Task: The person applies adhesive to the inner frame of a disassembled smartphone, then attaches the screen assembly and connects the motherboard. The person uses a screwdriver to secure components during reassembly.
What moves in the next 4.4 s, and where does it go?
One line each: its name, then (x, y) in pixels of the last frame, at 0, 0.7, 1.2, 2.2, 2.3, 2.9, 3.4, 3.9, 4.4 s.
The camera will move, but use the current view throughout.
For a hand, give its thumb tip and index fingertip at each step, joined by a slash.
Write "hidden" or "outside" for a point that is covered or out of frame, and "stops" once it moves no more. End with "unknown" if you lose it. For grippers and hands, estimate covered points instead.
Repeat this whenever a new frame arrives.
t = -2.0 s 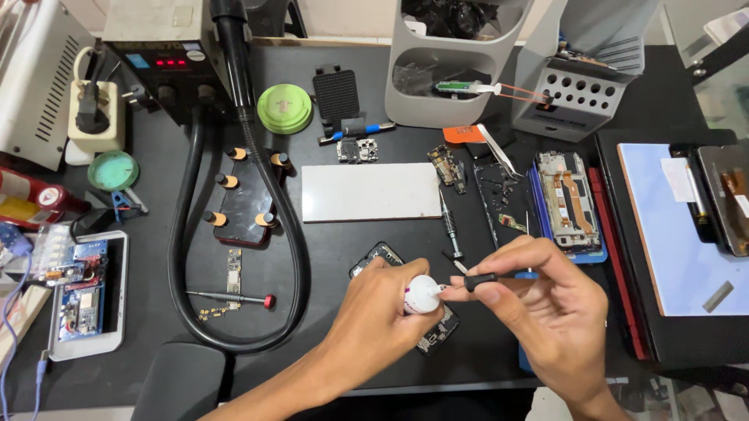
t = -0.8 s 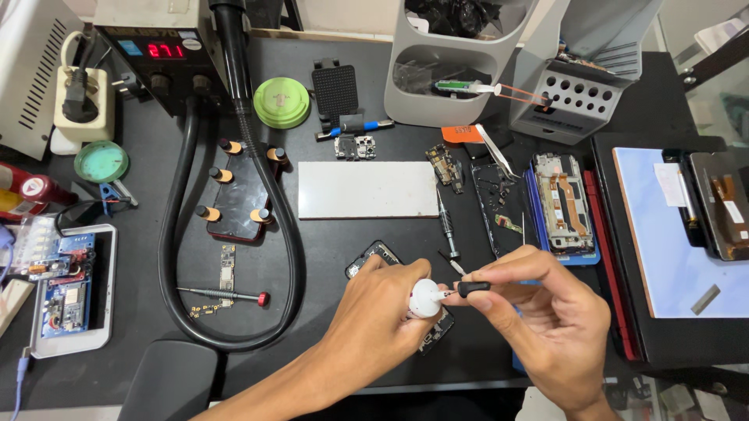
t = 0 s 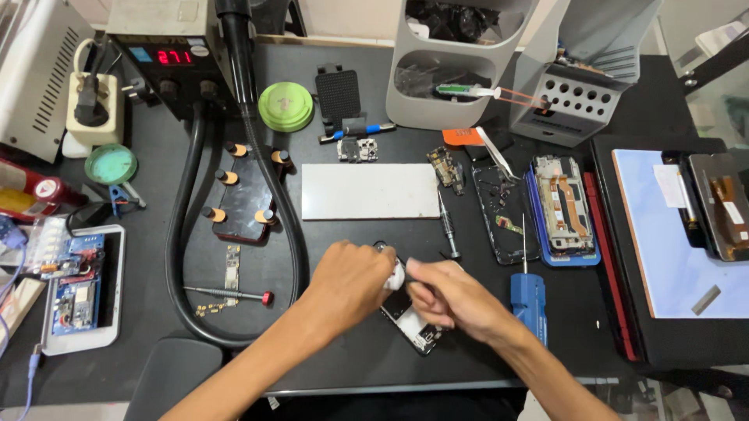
white and purple glue tube: (394, 276) (398, 278) (379, 214) (405, 151) stops
black smartphone inner frame: (405, 309) (405, 309) (405, 309) (405, 309) (405, 309) (504, 263) (509, 233) (525, 248) (484, 257)
phone screen with orange flex cable: (723, 205) (723, 205) (723, 205) (723, 205) (723, 205) (723, 205) (723, 205) (707, 191) (709, 197)
left hand: (387, 282)/(379, 270) (382, 278)/(379, 269) (377, 224)/(364, 213) (407, 209)/(385, 165) (424, 211)/(403, 172) (411, 210)/(401, 175) (463, 261)/(441, 215) (472, 274)/(495, 226) (430, 277)/(481, 245)
right hand: (408, 274)/(416, 287) (411, 274)/(420, 288) (399, 203)/(406, 231) (405, 350)/(436, 273) (411, 345)/(436, 274) (475, 317)/(515, 253) (506, 303)/(546, 235) (674, 228)/(741, 198) (680, 230)/outside

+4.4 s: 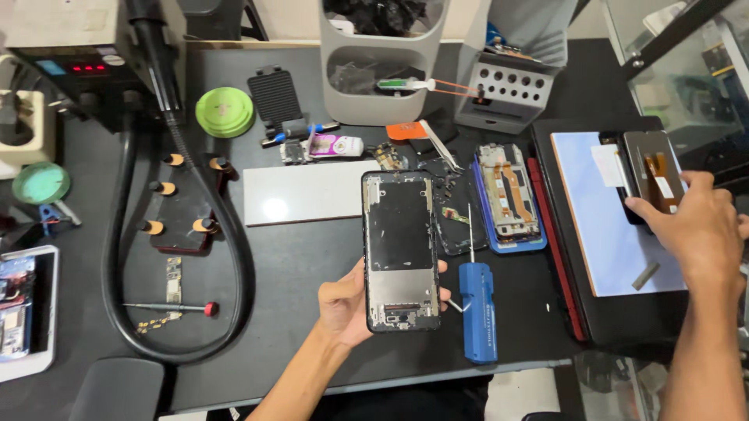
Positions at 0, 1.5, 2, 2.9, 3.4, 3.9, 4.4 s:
black smartphone inner frame: (400, 250) (292, 198) (280, 206) (293, 215) (314, 224) (322, 242) (304, 288)
phone screen with orange flex cable: (655, 172) (416, 193) (383, 231) (379, 245) (378, 243) (433, 209) (384, 241)
left hand: (356, 275)/(417, 236) (274, 231)/(296, 161) (264, 236)/(292, 164) (273, 246)/(303, 176) (304, 230)/(324, 194) (328, 239)/(322, 230) (336, 244)/(318, 214)
right hand: (629, 206)/(694, 184) (460, 198)/(398, 188) (412, 217)/(376, 212) (392, 230)/(365, 223) (388, 242)/(376, 232) (444, 209)/(432, 195) (395, 238)/(387, 231)

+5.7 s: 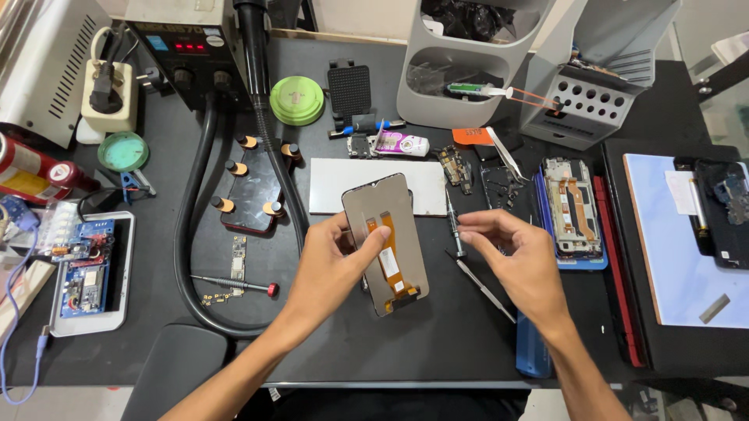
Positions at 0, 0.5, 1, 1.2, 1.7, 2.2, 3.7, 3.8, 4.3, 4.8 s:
phone screen with orange flex cable: (385, 244) (384, 244) (386, 243) (394, 247) (424, 283) (431, 326) (406, 316) (400, 311) (424, 250) (542, 255)
left hand: (384, 232)/(389, 230) (382, 229)/(388, 228) (381, 228)/(386, 221) (389, 233)/(396, 229) (424, 281)/(434, 258) (435, 321)/(451, 302) (423, 290)/(428, 294) (419, 288)/(426, 279) (383, 226)/(412, 245) (368, 217)/(353, 208)
right hand: (464, 237)/(461, 222) (469, 236)/(473, 218) (456, 240)/(445, 236) (427, 270)/(410, 251) (434, 271)/(439, 236) (469, 259)/(458, 240) (466, 256)/(464, 244) (448, 276)/(448, 262) (454, 263)/(431, 236) (580, 274)/(520, 256)

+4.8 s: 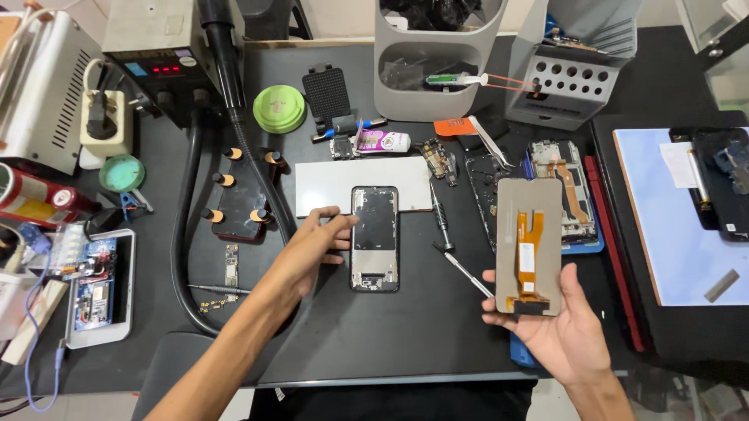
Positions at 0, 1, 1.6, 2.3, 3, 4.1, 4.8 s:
black smartphone inner frame: (374, 239) (392, 222) (319, 200) (304, 197) (285, 190) (297, 201) (347, 227)
phone screen with orange flex cable: (528, 247) (522, 247) (547, 162) (435, 184) (436, 199) (430, 212) (399, 215)
left hand: (352, 221)/(341, 213) (342, 199)/(379, 203) (301, 186)/(342, 165) (317, 221)/(334, 162) (316, 246)/(323, 154) (329, 265)/(329, 164) (361, 251)/(363, 195)
right hand: (568, 265)/(507, 249) (567, 274)/(507, 253) (584, 230)/(527, 167) (438, 273)/(491, 172) (451, 285)/(510, 174) (451, 288)/(505, 172) (413, 273)/(438, 183)

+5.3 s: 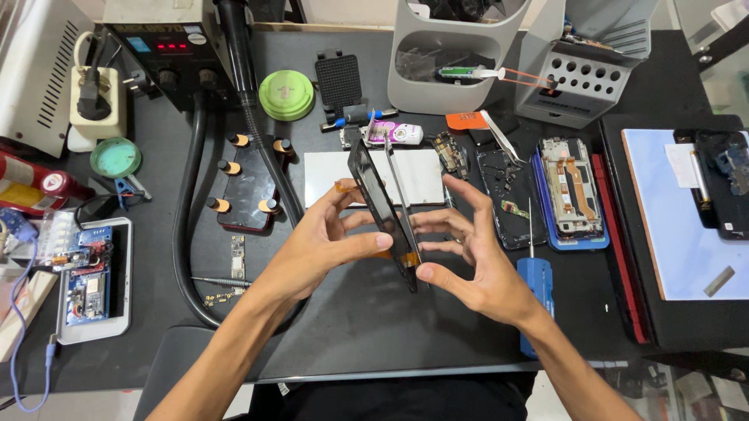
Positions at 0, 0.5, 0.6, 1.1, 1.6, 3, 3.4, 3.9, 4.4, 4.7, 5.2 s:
black smartphone inner frame: (382, 214) (382, 216) (382, 215) (384, 217) (384, 220) (432, 257) (428, 271) (408, 270) (449, 305) (450, 310) (421, 286)
phone screen with orange flex cable: (401, 205) (392, 210) (391, 209) (390, 214) (388, 217) (430, 253) (428, 267) (409, 266) (446, 310) (446, 315) (421, 286)
left hand: (383, 243)/(382, 185) (384, 245)/(382, 186) (385, 245)/(383, 187) (386, 247)/(389, 191) (385, 248)/(387, 193) (400, 247)/(446, 230) (390, 267)/(431, 248) (413, 262)/(420, 249) (438, 320)/(440, 289) (438, 332)/(437, 304) (423, 287)/(427, 275)
right hand: (420, 272)/(447, 180) (410, 276)/(428, 191) (408, 277)/(425, 193) (403, 283)/(405, 211) (401, 284)/(397, 218) (468, 316)/(480, 296) (448, 351)/(463, 333) (415, 366)/(425, 346) (453, 306)/(449, 254) (451, 310)/(448, 288) (443, 294)/(473, 217)

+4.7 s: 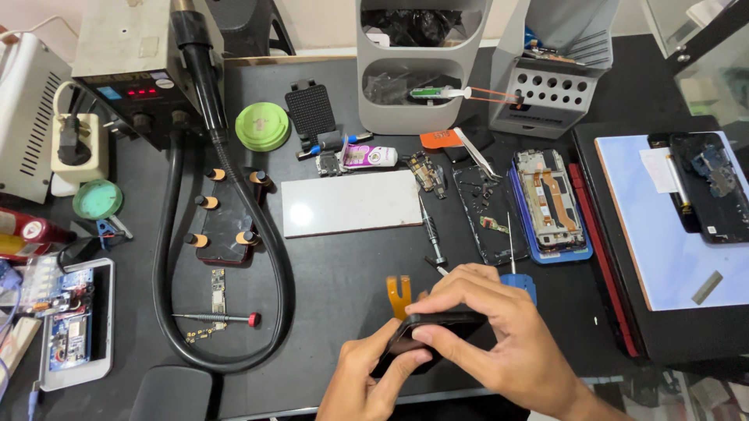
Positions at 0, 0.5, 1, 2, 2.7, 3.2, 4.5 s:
black smartphone inner frame: (427, 334) (402, 310) (364, 275) (361, 321) (362, 277) (402, 307) (417, 232)
phone screen with orange flex cable: (424, 340) (402, 310) (364, 272) (384, 324) (368, 281) (407, 309) (417, 242)
thin metal pry tool: (442, 271) (442, 271) (442, 271) (442, 271) (442, 271) (442, 271) (444, 299)
left hand: (421, 357)/(419, 328) (403, 312)/(408, 298) (353, 265)/(374, 255) (358, 296)/(363, 238) (362, 281)/(354, 255) (407, 308)/(400, 272) (418, 235)/(410, 208)
right hand: (423, 337)/(419, 315) (412, 322)/(434, 244) (400, 334)/(412, 325) (423, 365)/(427, 374) (408, 352)/(410, 311) (426, 275)/(417, 251) (448, 296)/(466, 310)

